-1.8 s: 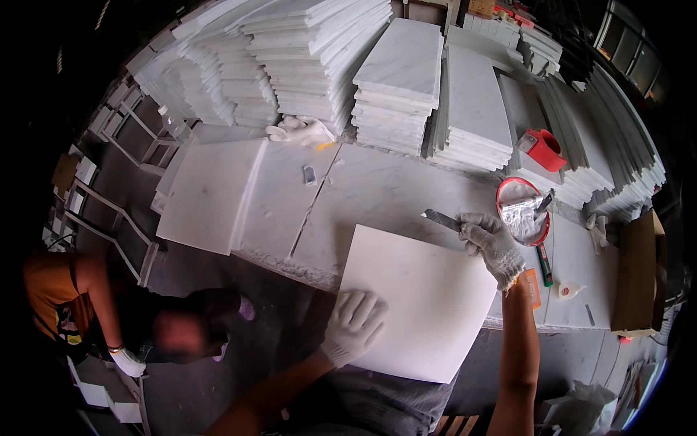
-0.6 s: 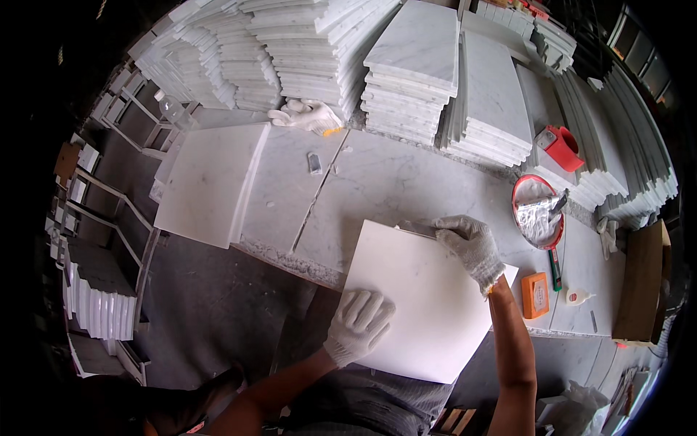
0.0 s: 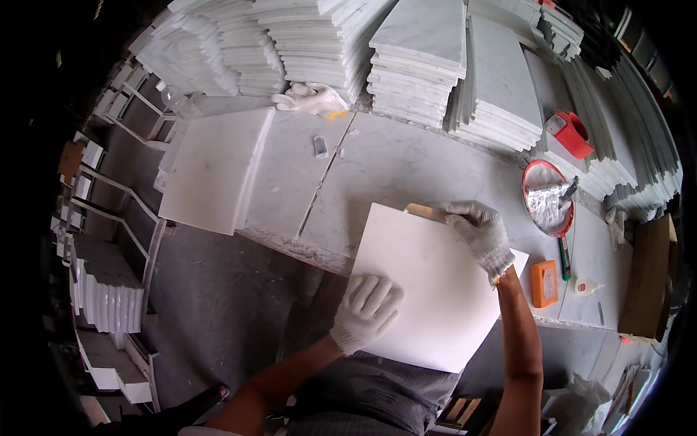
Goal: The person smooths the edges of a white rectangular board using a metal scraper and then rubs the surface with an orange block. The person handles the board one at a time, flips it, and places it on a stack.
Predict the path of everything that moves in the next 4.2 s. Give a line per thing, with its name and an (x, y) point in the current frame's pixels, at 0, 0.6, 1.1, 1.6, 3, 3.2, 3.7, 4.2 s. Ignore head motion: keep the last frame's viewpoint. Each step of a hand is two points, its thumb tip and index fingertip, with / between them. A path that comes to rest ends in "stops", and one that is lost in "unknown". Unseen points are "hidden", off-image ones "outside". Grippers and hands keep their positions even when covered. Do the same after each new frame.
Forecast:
metal scraper blade: (428, 213) (434, 214) (434, 211) (424, 218) (426, 222) (443, 215) (415, 205) (422, 202)
right hand: (450, 218)/(447, 209) (455, 221)/(452, 212) (459, 216)/(453, 207) (447, 218)/(442, 210) (448, 219)/(446, 213) (468, 215)/(462, 207) (439, 207)/(435, 199) (445, 204)/(441, 196)

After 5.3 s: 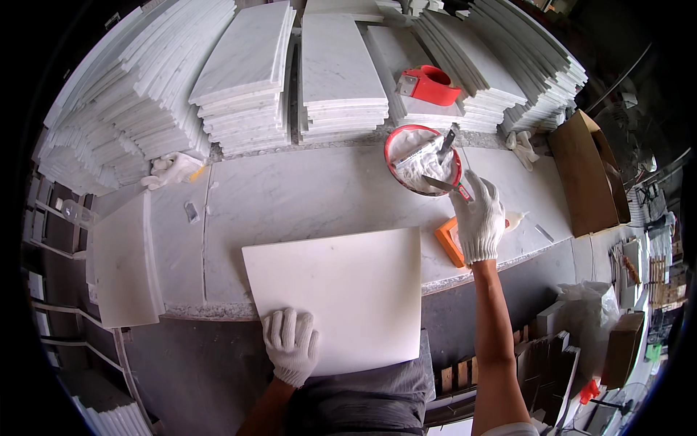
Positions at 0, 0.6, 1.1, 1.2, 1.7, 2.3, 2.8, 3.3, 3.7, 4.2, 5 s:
small white glue bottle: (512, 221) (515, 220) (447, 227) (410, 242) (333, 259) (319, 251) (319, 243) (317, 243) stops
left hand: (313, 332)/(306, 319) (316, 329)/(309, 316) (298, 329)/(279, 317) (291, 332)/(264, 319) (284, 324)/(280, 322) (282, 324)/(289, 327) stops
right hand: (461, 192)/(470, 177) (511, 222)/(519, 221) (443, 242)/(452, 216) (407, 256)/(410, 224) (337, 269)/(333, 243) (321, 255)/(319, 240) (317, 245)/(318, 233) stops

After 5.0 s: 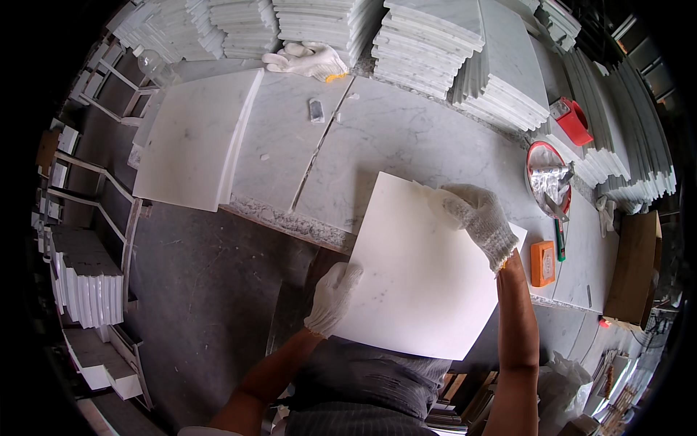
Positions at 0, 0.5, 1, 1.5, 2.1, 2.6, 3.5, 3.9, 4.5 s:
metal scraper blade: (554, 206) (554, 206) (554, 206) (554, 206) hidden hidden (555, 207) (548, 199) (542, 199)
small white glue bottle: (441, 203) (440, 202) (440, 202) (457, 196) (579, 273) (572, 278) (579, 275) stops
left hand: (356, 269)/(358, 273) (357, 270)/(358, 274) (356, 270)/(357, 274) (356, 269)/(357, 274) (356, 268)/(359, 273) (348, 267)/(348, 274) (344, 263)/(342, 273) stops
right hand: (445, 201)/(444, 191) (444, 200)/(443, 191) (444, 200)/(443, 192) (457, 198)/(455, 180) (584, 277)/(585, 261) (571, 273)/(577, 275) (555, 216)/(563, 205) (558, 215)/(557, 209) (552, 213)/(549, 207)

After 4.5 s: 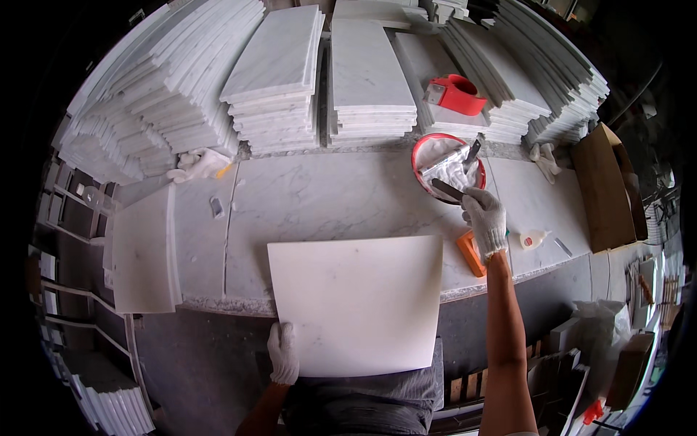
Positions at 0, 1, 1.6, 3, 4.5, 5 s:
metal scraper blade: (449, 190) (341, 220) (326, 232) (324, 226) (458, 185) (463, 188)
right hand: (467, 198)/(464, 192) (369, 214)/(363, 211) (351, 227)/(347, 221) (352, 224)/(348, 215) (472, 189)/(470, 185) (528, 256)/(547, 254)

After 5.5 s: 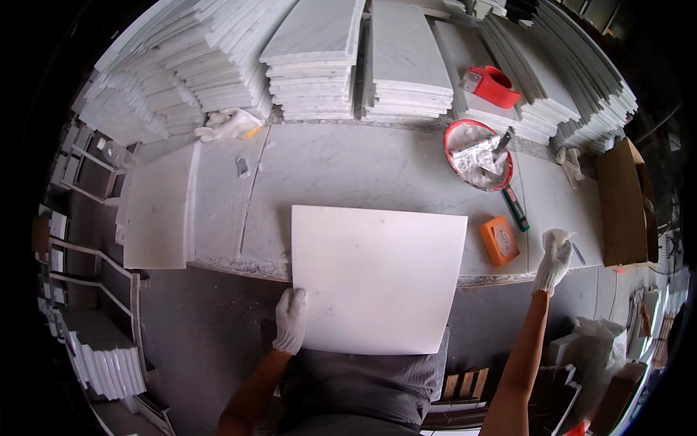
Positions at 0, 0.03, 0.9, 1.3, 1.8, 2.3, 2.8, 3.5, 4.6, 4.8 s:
small white glue bottle: (555, 239) (554, 238) (365, 217) (364, 213) (364, 211) (364, 210) (365, 211) (497, 204) (550, 235) (550, 235)
right hand: (553, 235)/(557, 232) (551, 235)/(555, 231) (372, 225)/(372, 207) (365, 216)/(367, 201) (362, 212)/(365, 200) (362, 212)/(365, 200) (361, 211)/(364, 201) (506, 213)/(495, 188) (507, 244)/(528, 226) (414, 228)/(430, 191)

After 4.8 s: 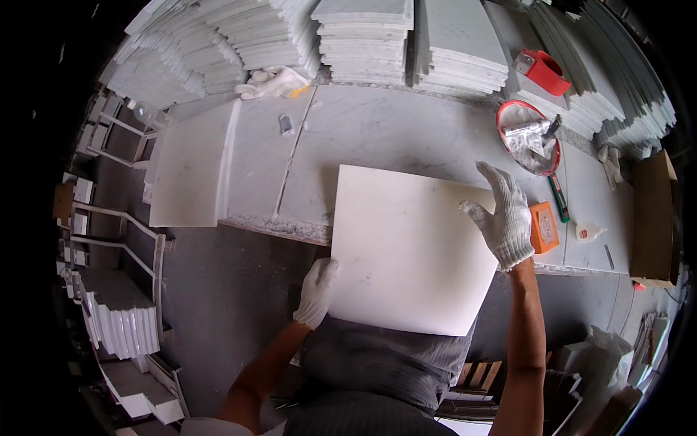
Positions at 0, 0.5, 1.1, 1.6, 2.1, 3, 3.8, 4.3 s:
white square marble tile: (412, 250) (409, 252) (413, 228) (413, 249) (432, 255) (424, 233) (425, 226) (426, 227)
metal scraper blade: (541, 160) (541, 160) (541, 160) (541, 160) (541, 160) (541, 160) (536, 159) (554, 260)
left hand: (334, 263)/(337, 265) (342, 267)/(341, 272) (442, 137)/(410, 124) (456, 185)/(434, 165) (486, 203)/(484, 176) (417, 345)/(442, 317) (408, 317)/(438, 305) (409, 308)/(438, 294)
right hand: (465, 203)/(485, 167) (450, 194)/(463, 193) (473, 280)/(453, 282) (451, 300)/(432, 301) (439, 312)/(422, 307) (436, 319)/(421, 311) (539, 163)/(542, 162) (557, 284)/(559, 274)

